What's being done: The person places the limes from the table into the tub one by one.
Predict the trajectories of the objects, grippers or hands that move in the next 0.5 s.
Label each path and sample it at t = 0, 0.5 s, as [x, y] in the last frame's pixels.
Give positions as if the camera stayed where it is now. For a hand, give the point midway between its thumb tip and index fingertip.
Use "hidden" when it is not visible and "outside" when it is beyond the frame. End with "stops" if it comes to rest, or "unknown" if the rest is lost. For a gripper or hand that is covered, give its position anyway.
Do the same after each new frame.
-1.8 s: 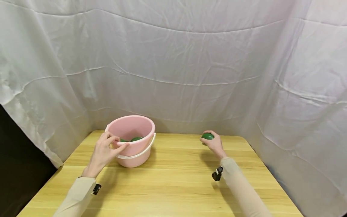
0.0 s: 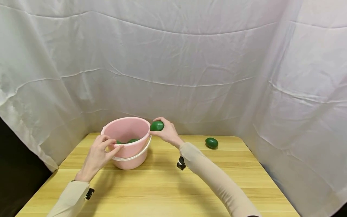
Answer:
green lime: [157, 126] [148, 126]
right hand: [152, 127] [145, 126]

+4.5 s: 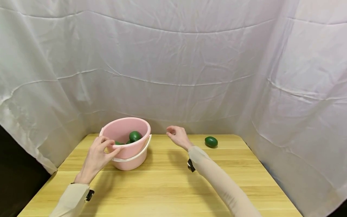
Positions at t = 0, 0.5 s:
right hand: [167, 131] [178, 134]

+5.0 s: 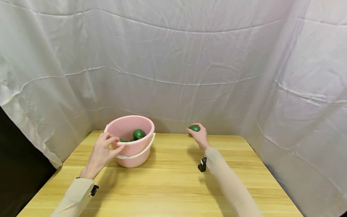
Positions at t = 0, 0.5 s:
green lime: [194, 128] [185, 126]
right hand: [190, 127] [180, 125]

